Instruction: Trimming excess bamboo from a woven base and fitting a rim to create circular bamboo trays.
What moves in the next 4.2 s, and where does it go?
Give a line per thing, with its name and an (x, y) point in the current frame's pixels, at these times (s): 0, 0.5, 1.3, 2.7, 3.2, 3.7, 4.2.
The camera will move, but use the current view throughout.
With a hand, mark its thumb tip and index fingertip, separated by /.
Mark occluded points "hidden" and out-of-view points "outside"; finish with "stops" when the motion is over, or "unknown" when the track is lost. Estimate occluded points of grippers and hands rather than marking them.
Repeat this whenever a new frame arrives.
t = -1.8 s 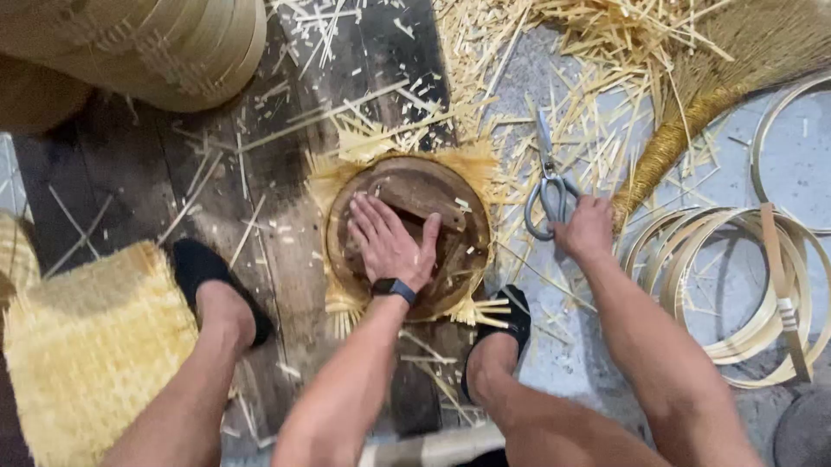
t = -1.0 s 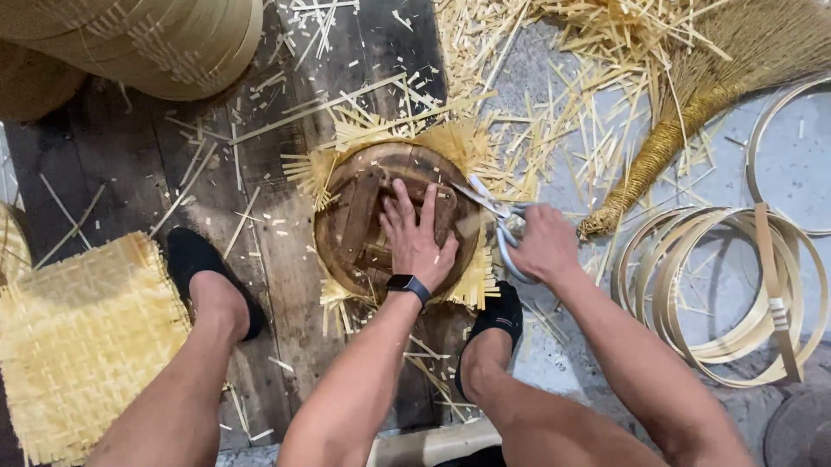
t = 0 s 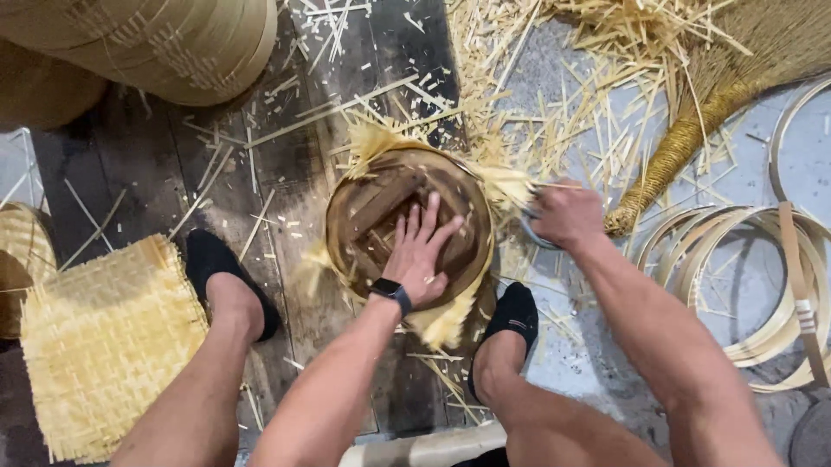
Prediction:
gray-handled scissors: (530, 205) (523, 194) (501, 183) (492, 175) (504, 179) (512, 184) (516, 186)
left hand: (440, 276)/(460, 218) (454, 278)/(440, 213) (453, 281)/(438, 221) (455, 245)/(419, 185) (431, 278)/(440, 210) (417, 278)/(431, 226) (451, 262)/(420, 211)
right hand: (519, 205)/(553, 204) (530, 205)/(560, 198) (517, 190)/(538, 175) (516, 188)/(526, 171) (524, 188)/(528, 174) (531, 202)/(536, 190) (522, 201)/(543, 193)

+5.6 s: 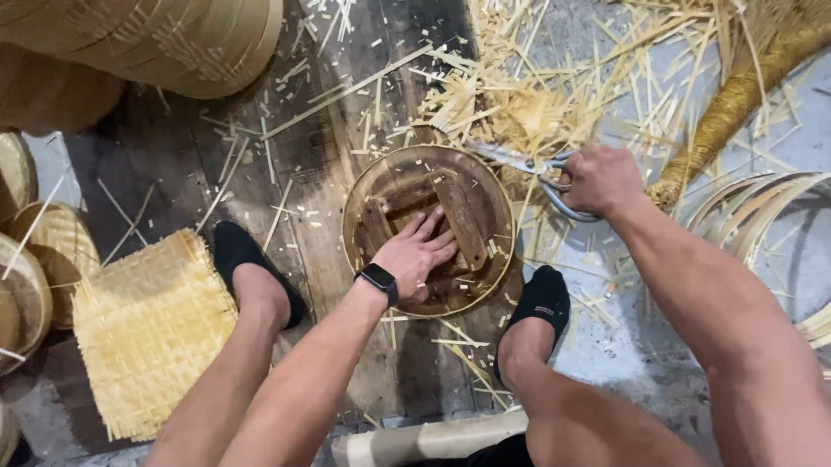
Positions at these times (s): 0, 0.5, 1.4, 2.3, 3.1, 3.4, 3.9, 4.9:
gray-handled scissors: (539, 169) (588, 162) stops
round wooden mold: (428, 231) (436, 238) (423, 236) (434, 235) (433, 222) (433, 215) (433, 206) (502, 198)
round woven bamboo tray: (428, 231) (436, 238) (423, 236) (434, 235) (433, 221) (433, 215) (390, 196) (389, 208)
left hand: (416, 295)/(459, 238) (444, 137)/(435, 142) (354, 192)/(348, 195) (355, 213)/(348, 209) (436, 304)/(438, 304) (438, 303)/(436, 302) (384, 283)/(353, 272) (273, 171)/(295, 176)
right hand: (567, 188)/(579, 177) (555, 204)/(571, 191) (624, 155)/(616, 151) (510, 256)/(513, 249) (514, 251)/(522, 249) (515, 249)/(524, 247) (428, 220)/(420, 202) (531, 257)/(504, 255)

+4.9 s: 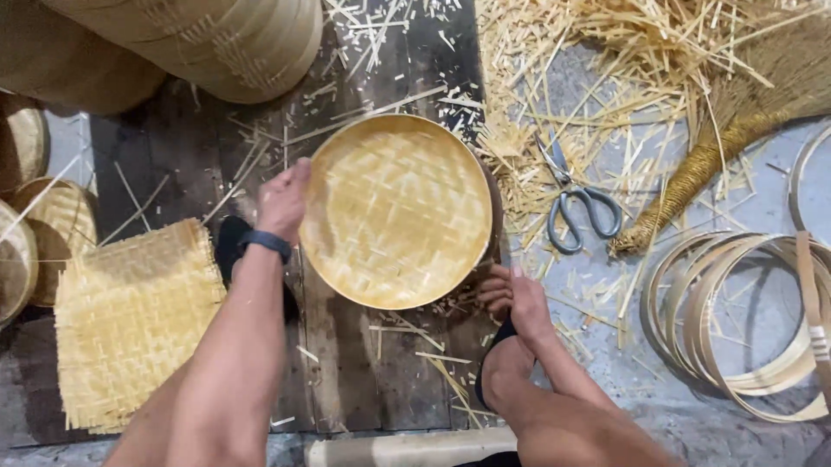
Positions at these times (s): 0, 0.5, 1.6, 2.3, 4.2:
round wooden mold: (495, 218) hidden (418, 214) stops
round woven bamboo tray: (395, 211) (422, 209) outside outside hidden
square woven bamboo mat: (140, 322) (140, 322) (140, 322) (140, 322) (50, 316)
left hand: (300, 158)/(316, 169) (475, 293)/(478, 253) outside outside (249, 275)/(256, 295)
right hand: (516, 271)/(491, 270) (498, 298)/(501, 304) (505, 290)/(511, 297) (505, 288)/(509, 292) (499, 282)/(501, 285)

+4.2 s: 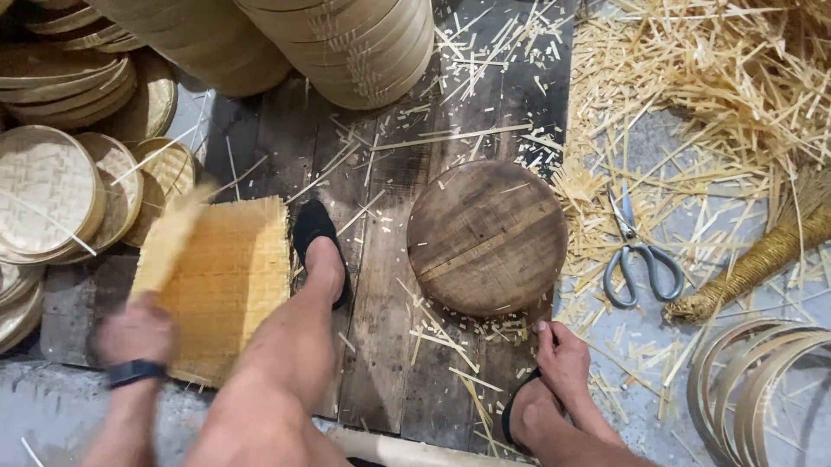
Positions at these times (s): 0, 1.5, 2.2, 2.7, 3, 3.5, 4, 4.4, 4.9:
square woven bamboo mat: (171, 244) (483, 243) (491, 249) (471, 245) (473, 230) (497, 240) stops
bamboo rim hoop: hidden hidden hidden hidden hidden hidden (632, 188) (515, 220) (498, 241)
left hand: (336, 256)/(324, 278) (409, 245)/(399, 241) (416, 245)/(405, 236) (409, 242)/(396, 229) (412, 234)/(382, 210) (455, 231)/(406, 184) (461, 213)/(498, 216) (418, 206)/(420, 198) (421, 236)/(415, 224)
right hand: (543, 328)/(542, 331) (475, 293)/(483, 251) (484, 300)/(495, 256) outside outside outside (692, 304)/(702, 296) (605, 224)/(622, 209) (579, 252)/(588, 244)

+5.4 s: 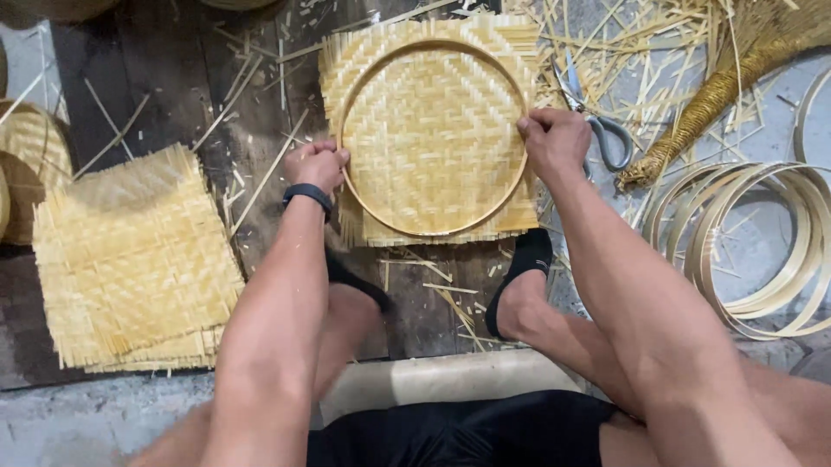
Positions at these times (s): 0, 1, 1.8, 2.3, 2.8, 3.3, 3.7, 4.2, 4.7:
square woven bamboo mat: (434, 132) (434, 132) (444, 110) (437, 125) (432, 135) (424, 122) (418, 139) (430, 110) (430, 110)
bamboo rim hoop: (434, 137) (437, 133) (444, 114) (436, 130) (431, 138) (427, 121) (423, 139) (430, 111) (430, 111)
left hand: (346, 152)/(338, 148) (352, 124)/(335, 109) (439, 15)/(431, 25) (432, 25)/(422, 47) (427, 27)/(415, 49) (339, 61)/(346, 87) (343, 69)/(351, 100) (318, 74)/(331, 102) (312, 105)/(312, 117)
right hand: (525, 122)/(535, 112) (500, 137)/(523, 99) (459, 17)/(459, 3) (500, 35)/(499, 58) (510, 33)/(507, 62) (346, 47)/(395, 60) (349, 63)/(394, 67) (517, 30)/(522, 13) (546, 142)/(544, 137)

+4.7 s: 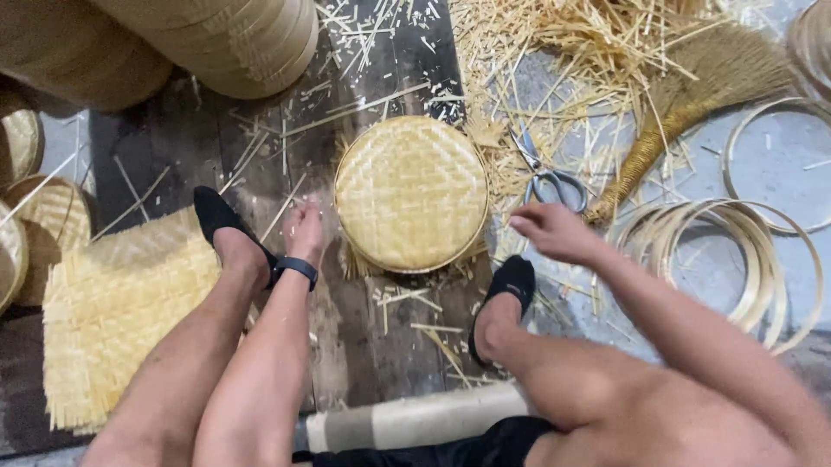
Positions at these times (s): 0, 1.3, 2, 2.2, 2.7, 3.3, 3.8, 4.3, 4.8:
gray-handled scissors: (540, 173) (532, 204) (501, 207) (497, 190) (487, 183) (503, 191) (509, 201) (505, 197) (494, 195)
round wooden mold: hidden (420, 229) (411, 214) (409, 215) (414, 217) (406, 222) stops
square woven bamboo mat: (410, 195) (422, 224) (414, 210) (411, 212) (416, 216) (408, 221) stops
bamboo rim hoop: (410, 196) (422, 226) (412, 211) (410, 213) (416, 216) (408, 221) stops
left hand: (309, 198)/(310, 207) (462, 218)/(415, 180) (448, 239)/(443, 187) (446, 241)/(441, 187) (435, 259)/(455, 206) (417, 267)/(438, 223) (440, 261)/(427, 211) (422, 279)/(429, 223) (434, 249)/(407, 202)
right hand: (513, 220)/(514, 214) (534, 244)/(551, 226) (501, 224)/(523, 219) (498, 205)/(518, 191) (494, 202)/(516, 189) (509, 203)/(521, 192) (516, 195)/(524, 199) (519, 203)/(525, 195) (509, 211)/(523, 204)

